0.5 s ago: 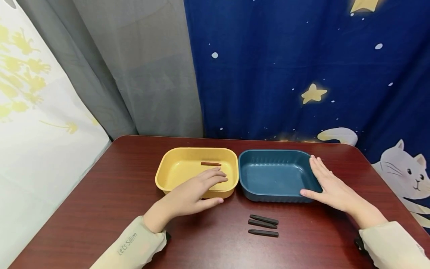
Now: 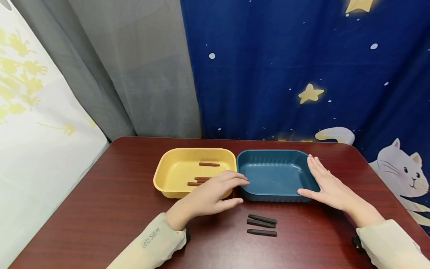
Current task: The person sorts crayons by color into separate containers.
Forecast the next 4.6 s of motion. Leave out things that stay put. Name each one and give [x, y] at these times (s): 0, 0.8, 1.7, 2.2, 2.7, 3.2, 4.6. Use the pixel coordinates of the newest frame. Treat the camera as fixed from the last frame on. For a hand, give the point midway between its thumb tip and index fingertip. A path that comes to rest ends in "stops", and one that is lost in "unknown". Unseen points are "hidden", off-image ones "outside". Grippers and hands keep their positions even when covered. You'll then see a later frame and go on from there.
black crayon: [263, 219] [263, 219] [265, 221] [266, 223] [270, 220] [272, 207] [270, 179]
left hand: [243, 194] [264, 222] [262, 225] [261, 225] [263, 222] [265, 207] [263, 182]

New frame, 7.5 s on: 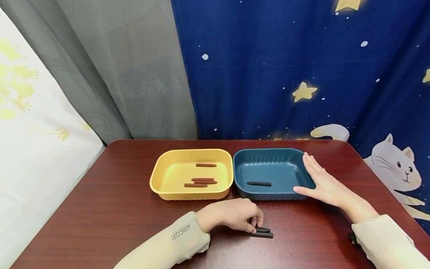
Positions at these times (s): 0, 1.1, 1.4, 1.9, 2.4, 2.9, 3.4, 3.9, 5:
black crayon: [261, 229] [265, 218] [266, 212] [268, 198] [265, 182] [264, 176] [263, 174] [263, 174] [261, 171]
left hand: [252, 232] [258, 220] [258, 213] [261, 199] [259, 185] [259, 178] [258, 176] [257, 176] [259, 193]

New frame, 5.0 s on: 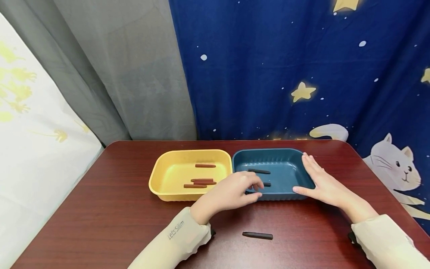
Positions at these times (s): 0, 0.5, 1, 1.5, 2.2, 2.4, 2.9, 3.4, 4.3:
black crayon: [258, 235] [258, 235] [263, 236] [262, 237] [261, 225] [260, 219] [264, 194] [262, 179] [258, 182]
left hand: [259, 193] [260, 217] [257, 234] [254, 239] [251, 227] [250, 220] [258, 195] [255, 181] [252, 180]

